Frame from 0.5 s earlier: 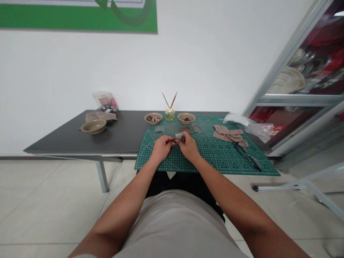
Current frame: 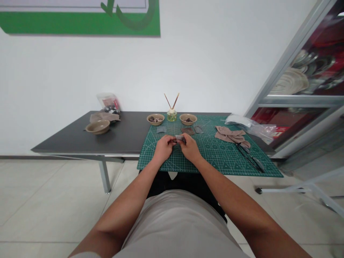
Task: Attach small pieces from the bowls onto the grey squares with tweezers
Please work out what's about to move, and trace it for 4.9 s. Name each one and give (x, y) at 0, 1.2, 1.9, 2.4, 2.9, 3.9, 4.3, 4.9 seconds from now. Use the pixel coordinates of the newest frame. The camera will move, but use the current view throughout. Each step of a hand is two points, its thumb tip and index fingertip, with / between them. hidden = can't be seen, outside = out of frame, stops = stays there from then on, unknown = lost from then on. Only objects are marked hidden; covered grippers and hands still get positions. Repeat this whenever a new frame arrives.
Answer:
grey square sheet: (180, 138) (176, 139) (174, 140) (181, 137) (173, 140) (177, 140) (179, 136) (184, 141)
right hand: (179, 140)/(179, 141) (177, 143)/(171, 136) (177, 145)/(171, 136) (183, 138)/(180, 132) (177, 145)/(170, 137) (178, 144)/(173, 135) (180, 139)/(179, 133) (181, 143)/(178, 134)

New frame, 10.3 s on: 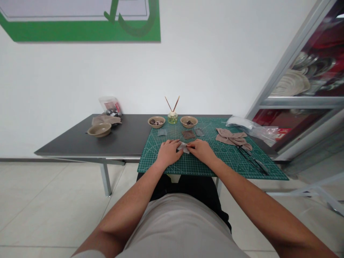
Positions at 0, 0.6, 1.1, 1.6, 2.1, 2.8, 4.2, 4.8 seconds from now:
grey square sheet: (183, 147) (180, 146) (181, 147) (185, 146) (184, 146) (182, 137) (180, 139) (175, 137)
left hand: (182, 149)/(183, 143) (182, 148)/(183, 143) (181, 149)/(183, 143) (180, 149)/(183, 142) (179, 149)/(183, 147) (173, 136)/(173, 140) (176, 141)/(175, 141) (175, 142)/(174, 142)
right hand: (187, 147)/(185, 148) (185, 146)/(183, 147) (184, 148)/(181, 150) (184, 149)/(184, 141) (186, 147)/(186, 141) (185, 139)/(184, 137) (184, 139)/(181, 136) (181, 141)/(175, 136)

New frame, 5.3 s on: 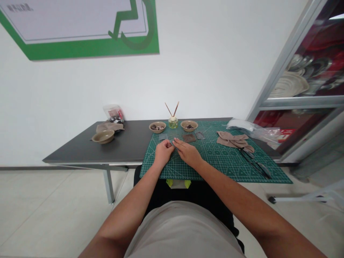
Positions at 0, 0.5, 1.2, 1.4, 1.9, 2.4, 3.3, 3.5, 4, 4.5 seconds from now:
left hand: (174, 146)/(173, 148) (175, 145)/(175, 147) (175, 146)/(174, 147) (174, 146)/(173, 148) (175, 147)/(173, 149) (175, 146)/(173, 148) (175, 146)/(174, 147) (175, 146)/(175, 147) (176, 145)/(175, 146) (174, 144)/(174, 140)
right hand: (179, 149)/(171, 142) (179, 149)/(172, 142) (180, 150)/(173, 142) (181, 151)/(172, 142) (180, 150)/(172, 142) (180, 149)/(172, 141) (180, 149)/(173, 142) (180, 149)/(173, 143) (180, 149)/(174, 142) (182, 146)/(178, 138)

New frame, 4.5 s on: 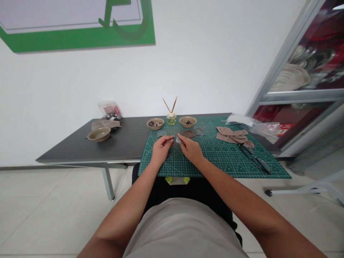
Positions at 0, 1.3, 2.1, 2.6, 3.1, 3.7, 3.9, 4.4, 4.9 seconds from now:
left hand: (173, 141)/(173, 137) (174, 143)/(173, 145) (174, 142)/(173, 143) (175, 143)/(173, 145) (173, 141)/(173, 139) (175, 143)/(175, 138) (175, 144)/(177, 139) (175, 144)/(176, 142) (174, 144)/(176, 142)
right hand: (181, 142)/(176, 135) (179, 146)/(172, 138) (179, 146)/(173, 137) (179, 147)/(172, 139) (182, 141)/(176, 136) (180, 144)/(175, 141) (179, 143)/(174, 140) (178, 143)/(175, 141) (178, 144)/(177, 142)

